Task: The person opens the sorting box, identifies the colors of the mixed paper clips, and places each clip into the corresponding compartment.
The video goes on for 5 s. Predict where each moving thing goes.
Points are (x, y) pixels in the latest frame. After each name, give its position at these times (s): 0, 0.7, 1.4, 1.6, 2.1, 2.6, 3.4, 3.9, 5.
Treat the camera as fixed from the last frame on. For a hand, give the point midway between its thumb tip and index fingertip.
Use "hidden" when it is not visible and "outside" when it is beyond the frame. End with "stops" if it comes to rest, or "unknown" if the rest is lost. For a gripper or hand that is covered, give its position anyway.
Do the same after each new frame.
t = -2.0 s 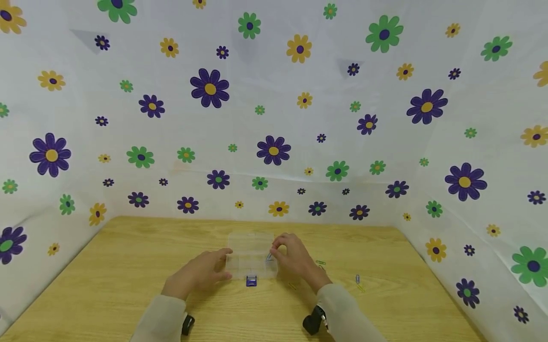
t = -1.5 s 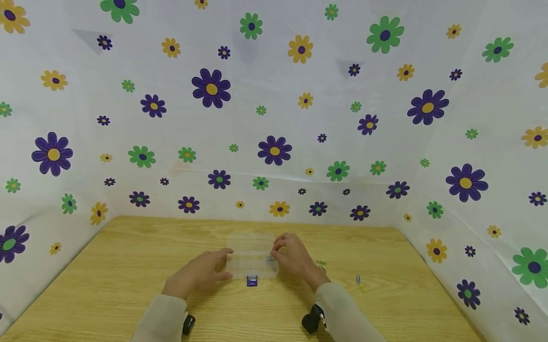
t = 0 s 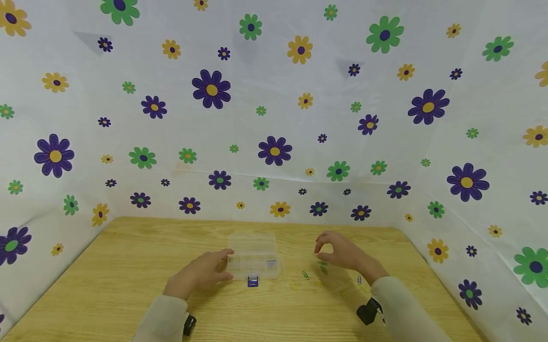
blue paper clip: (360, 279) (360, 279) (360, 279) (358, 280) (357, 280) (356, 278) (343, 267) (330, 262) (299, 254)
right hand: (316, 253) (351, 266) (355, 273) (356, 275) (356, 274) (354, 273) (344, 263) (334, 259) (303, 252)

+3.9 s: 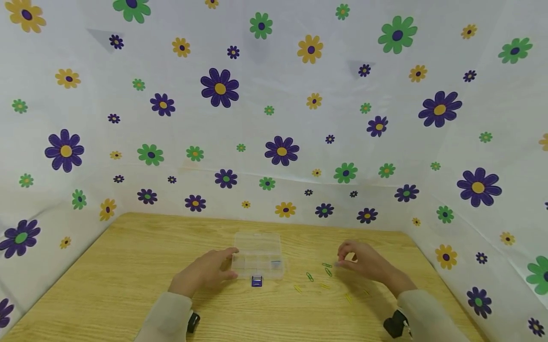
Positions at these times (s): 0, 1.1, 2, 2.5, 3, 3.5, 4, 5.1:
blue paper clip: (335, 264) (304, 255) (282, 256) (277, 259) (274, 259) (275, 260) (275, 263) hidden
right hand: (339, 261) (308, 253) (288, 254) (280, 256) (279, 257) (278, 256) (291, 255) (310, 269)

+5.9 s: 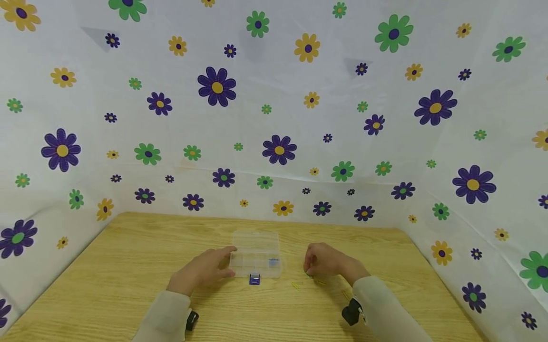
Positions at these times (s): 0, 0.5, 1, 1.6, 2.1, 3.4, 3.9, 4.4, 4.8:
green paper clip: (307, 274) (306, 274) (302, 272) (289, 264) (279, 263) (276, 270) stops
right hand: (307, 268) (310, 270) (305, 268) (292, 260) (283, 260) (293, 255) (306, 257) (319, 260) (324, 261)

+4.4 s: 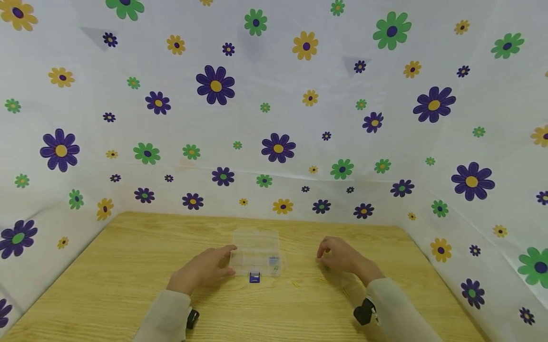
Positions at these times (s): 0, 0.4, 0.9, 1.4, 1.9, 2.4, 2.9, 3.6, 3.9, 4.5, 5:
green paper clip: hidden hidden (323, 259) (324, 260) (324, 260) (324, 260) (320, 260) (305, 256) (300, 256) (286, 257) (278, 260)
right hand: (318, 258) (324, 259) (326, 259) (325, 259) (326, 259) (326, 259) (322, 258) (308, 253) (303, 254) (289, 255) (282, 257)

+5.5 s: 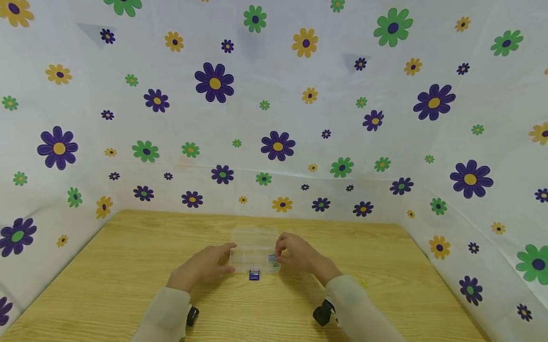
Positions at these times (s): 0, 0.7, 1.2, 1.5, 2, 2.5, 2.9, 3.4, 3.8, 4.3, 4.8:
green paper clip: (326, 266) (326, 266) (326, 266) (326, 266) (326, 266) (326, 264) (324, 263) (323, 263) (318, 262) (309, 259) (301, 256)
right hand: (278, 257) (278, 259) (289, 247) (304, 250) (318, 257) (328, 263) (325, 262) (323, 262) (318, 259) (311, 257) (304, 254)

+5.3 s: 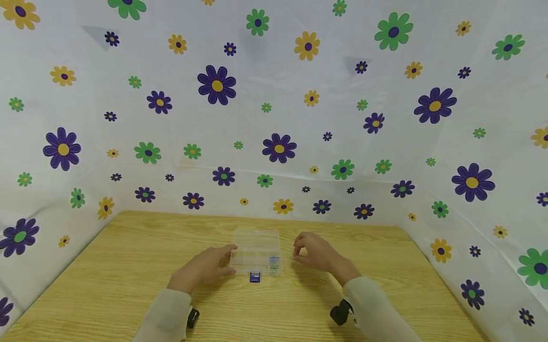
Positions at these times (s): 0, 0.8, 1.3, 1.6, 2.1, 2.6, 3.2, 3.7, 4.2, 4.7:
green paper clip: (293, 257) (277, 261) (274, 263) (274, 265) hidden hidden hidden hidden hidden hidden
yellow paper clip: (295, 283) (295, 283) (295, 283) (295, 283) (295, 283) (295, 283) (296, 283) (296, 282) (292, 277) (287, 275)
right hand: (296, 256) (281, 258) (277, 261) (278, 261) (288, 259) (294, 268) (299, 281) (300, 280) (297, 275) (292, 270)

